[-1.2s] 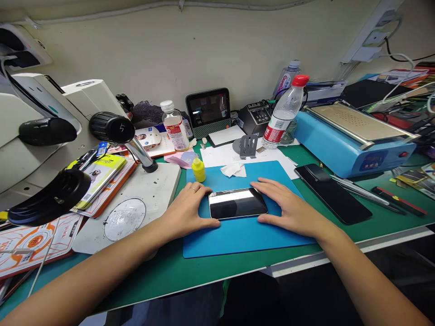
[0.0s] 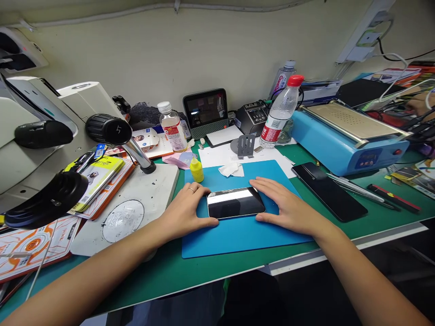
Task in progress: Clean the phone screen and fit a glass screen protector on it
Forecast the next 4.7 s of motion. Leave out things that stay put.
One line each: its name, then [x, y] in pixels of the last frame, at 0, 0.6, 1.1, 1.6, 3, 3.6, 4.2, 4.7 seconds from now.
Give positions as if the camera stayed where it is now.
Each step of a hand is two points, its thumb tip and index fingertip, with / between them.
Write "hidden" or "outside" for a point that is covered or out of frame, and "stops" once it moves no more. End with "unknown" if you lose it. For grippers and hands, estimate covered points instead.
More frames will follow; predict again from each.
right hand: [254, 216]/[247, 182] [257, 224]/[253, 201] [255, 235]/[243, 201] [258, 225]/[251, 198] [256, 203]/[252, 188] [254, 212]/[250, 195] [258, 211]/[252, 192] [255, 217]/[251, 194]

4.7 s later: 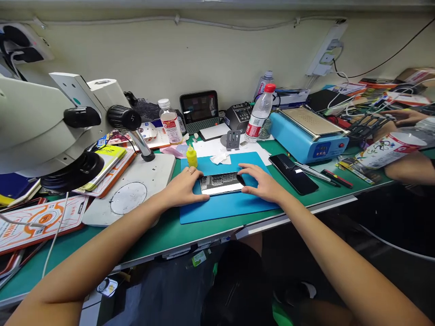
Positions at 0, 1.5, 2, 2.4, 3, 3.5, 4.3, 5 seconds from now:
white cleaning wipe: [220, 158] [220, 158] [220, 158] [220, 158] [220, 158] [220, 158] [223, 159] [209, 164]
left hand: [210, 196]/[205, 179] [215, 196]/[206, 182] [220, 192]/[214, 178] [226, 194]/[218, 177] [225, 194]/[218, 177] [229, 192]/[219, 177] [230, 179]/[228, 158] [208, 166]/[220, 161]
right hand: [239, 189]/[237, 175] [237, 168]/[235, 173] [234, 180]/[227, 174] [235, 185]/[225, 172] [238, 178]/[236, 185] [233, 165]/[227, 165] [238, 159]/[229, 156] [236, 163]/[231, 162]

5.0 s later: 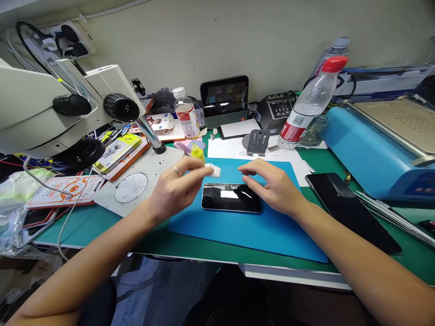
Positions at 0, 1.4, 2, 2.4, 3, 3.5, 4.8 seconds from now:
white cleaning wipe: [212, 170] [211, 195] [220, 197] [256, 200] [218, 201] [250, 200] [233, 191]
left hand: [200, 175]/[215, 171] [232, 227]/[210, 185] [246, 233]/[225, 189] [295, 251]/[262, 194] [253, 243]/[223, 195] [304, 256]/[257, 196] [264, 223]/[235, 183]
right hand: [245, 176]/[238, 174] [241, 183]/[235, 174] [244, 179]/[233, 173] [262, 174]/[235, 170] [267, 173]/[237, 168] [265, 173]/[236, 167] [269, 172]/[237, 166]

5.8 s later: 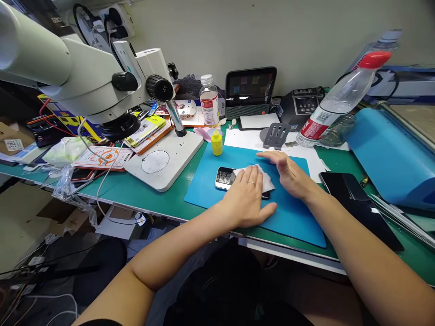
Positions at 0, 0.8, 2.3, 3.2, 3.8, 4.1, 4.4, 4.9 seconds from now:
white cleaning wipe: [257, 179] [252, 187] [228, 175] [223, 179] [265, 186] [242, 176] [224, 183] [262, 186]
left hand: [278, 205]/[261, 171] [280, 228]/[259, 185] [252, 196]/[231, 168] [241, 203]/[224, 173] [303, 228]/[272, 181] [267, 202]/[244, 169] [251, 216]/[228, 179] [301, 231]/[268, 179]

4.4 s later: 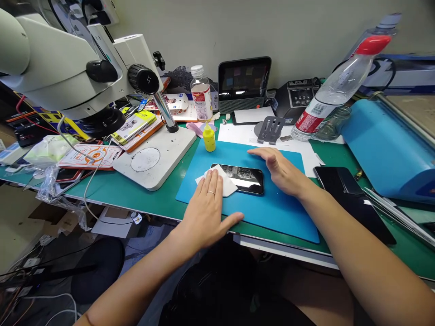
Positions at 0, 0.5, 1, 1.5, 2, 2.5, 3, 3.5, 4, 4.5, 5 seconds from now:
white cleaning wipe: [217, 180] [256, 182] [218, 175] [254, 182] [215, 177] [258, 180] [228, 172] [237, 169] [239, 169] [234, 166] [268, 174]
left hand: [244, 214]/[222, 175] [295, 227]/[262, 175] [245, 201]/[219, 168] [286, 220]/[260, 175] [234, 201]/[217, 170] [293, 213]/[265, 173] [229, 190]/[235, 167] [236, 181]/[242, 165] [239, 203]/[246, 169] [238, 198]/[241, 164] [276, 216]/[280, 172]
right hand: [272, 155]/[244, 153] [270, 155]/[245, 152] [269, 157]/[243, 154] [279, 157]/[245, 153] [275, 157]/[244, 153] [274, 156]/[246, 153] [250, 165]/[243, 156] [244, 184]/[238, 160] [257, 162]/[243, 154] [277, 156]/[249, 149] [289, 153]/[253, 148]

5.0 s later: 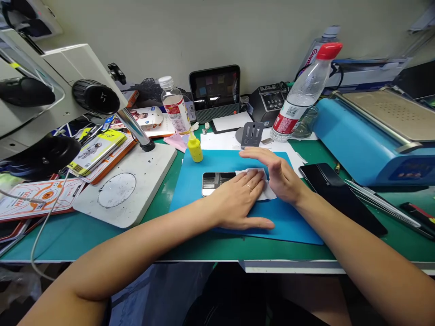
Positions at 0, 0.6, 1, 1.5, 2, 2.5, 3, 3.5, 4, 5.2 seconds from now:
white cleaning wipe: [258, 184] [207, 192] [208, 181] [204, 186] [207, 181] [206, 192] [222, 185] [245, 178] [250, 192] [260, 192]
left hand: [276, 231]/[270, 179] [215, 234]/[211, 188] [216, 202]/[210, 175] [209, 202]/[206, 182] [213, 191]/[207, 176] [212, 215]/[206, 191] [227, 197]/[227, 181] [255, 194]/[246, 176] [262, 221]/[256, 190] [282, 241]/[270, 186]
right hand: [280, 164]/[239, 159] [274, 163]/[237, 159] [273, 163]/[238, 159] [272, 165]/[235, 161] [272, 165]/[234, 163] [271, 165]/[235, 163] [271, 166]/[234, 164] [277, 165]/[234, 162] [277, 164]/[236, 160] [273, 164]/[236, 160]

